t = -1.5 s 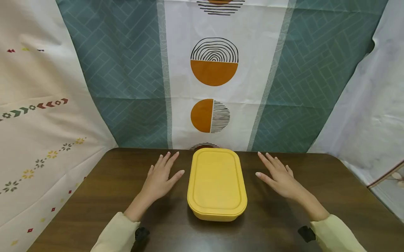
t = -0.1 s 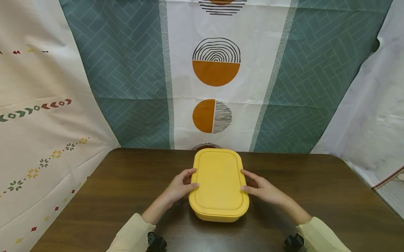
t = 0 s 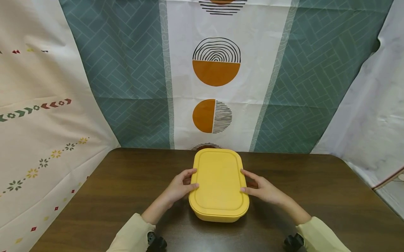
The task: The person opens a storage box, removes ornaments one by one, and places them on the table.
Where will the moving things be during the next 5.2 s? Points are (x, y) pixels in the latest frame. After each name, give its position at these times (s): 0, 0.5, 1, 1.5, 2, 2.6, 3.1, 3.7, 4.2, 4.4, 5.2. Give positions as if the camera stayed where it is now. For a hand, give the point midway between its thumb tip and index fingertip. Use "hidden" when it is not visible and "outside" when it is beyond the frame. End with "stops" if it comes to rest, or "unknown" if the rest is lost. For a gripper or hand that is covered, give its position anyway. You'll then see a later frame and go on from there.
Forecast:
yellow plastic box lid: (218, 181) (219, 180) (219, 179) (219, 176) (216, 173) (190, 175) (161, 181) (145, 188) (144, 192) (145, 192) (148, 192)
left hand: (196, 178) (196, 177) (196, 177) (194, 176) (191, 176) (165, 177) (137, 181) (121, 188) (120, 189) (122, 189) (125, 190)
right hand: (240, 180) (239, 179) (239, 177) (239, 174) (236, 167) (212, 167) (184, 175) (166, 188) (163, 194) (165, 194) (167, 207)

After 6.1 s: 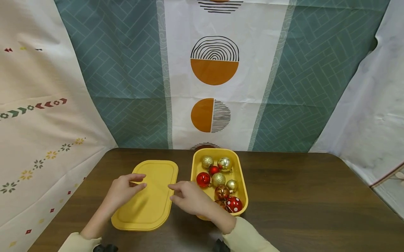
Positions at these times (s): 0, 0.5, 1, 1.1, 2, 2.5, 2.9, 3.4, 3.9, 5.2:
shiny copper ball ornament: (222, 193) (222, 193) (222, 193) (222, 193) (221, 192) (220, 189) (227, 178) (257, 166) (291, 168) (338, 179)
left hand: (143, 182) (172, 178) (192, 180) (194, 180) stops
right hand: (167, 193) (200, 186) (219, 186) (218, 189) (217, 193) (217, 190) (226, 177) (259, 165) (293, 166) (346, 176)

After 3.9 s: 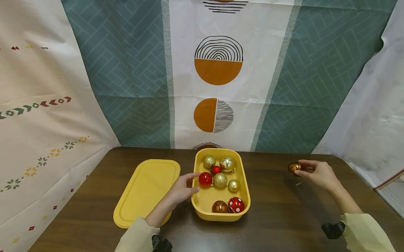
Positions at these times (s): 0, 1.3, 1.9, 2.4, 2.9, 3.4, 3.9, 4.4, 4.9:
shiny copper ball ornament: (295, 169) (344, 181) (342, 180) (362, 186) stops
right hand: (296, 167) (349, 178) (347, 177) (335, 164) (285, 158) (241, 167) (218, 175) (215, 178) (216, 179)

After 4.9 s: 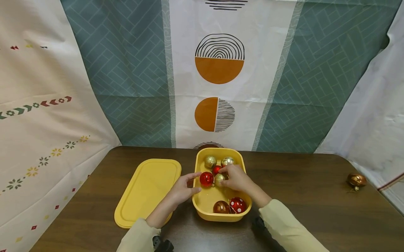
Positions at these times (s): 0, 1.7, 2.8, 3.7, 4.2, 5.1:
gold glitter ball ornament: (221, 180) (297, 165) (323, 177) stops
right hand: (217, 179) (298, 162) (326, 173) (325, 172) (307, 160) (237, 179)

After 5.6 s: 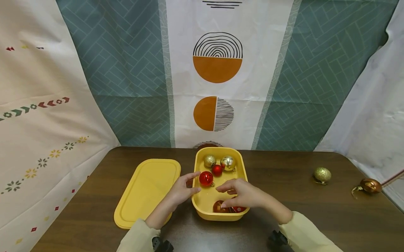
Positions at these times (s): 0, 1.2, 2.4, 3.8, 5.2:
shiny copper ball ornament: (220, 206) (220, 205) (259, 169) (332, 189) (325, 190)
right hand: (217, 198) (216, 206) (259, 167) (333, 183) (321, 173)

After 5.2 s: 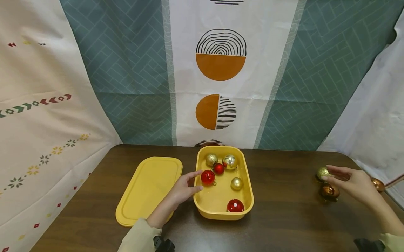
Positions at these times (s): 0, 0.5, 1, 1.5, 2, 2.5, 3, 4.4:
red ornament with white polka dots: (235, 206) (235, 206) (235, 206) (235, 206) (235, 205) (234, 205) (235, 200) (292, 172)
right hand: (324, 173) (282, 171) (244, 182) (231, 202) (231, 206) (230, 207) (232, 199) (293, 170)

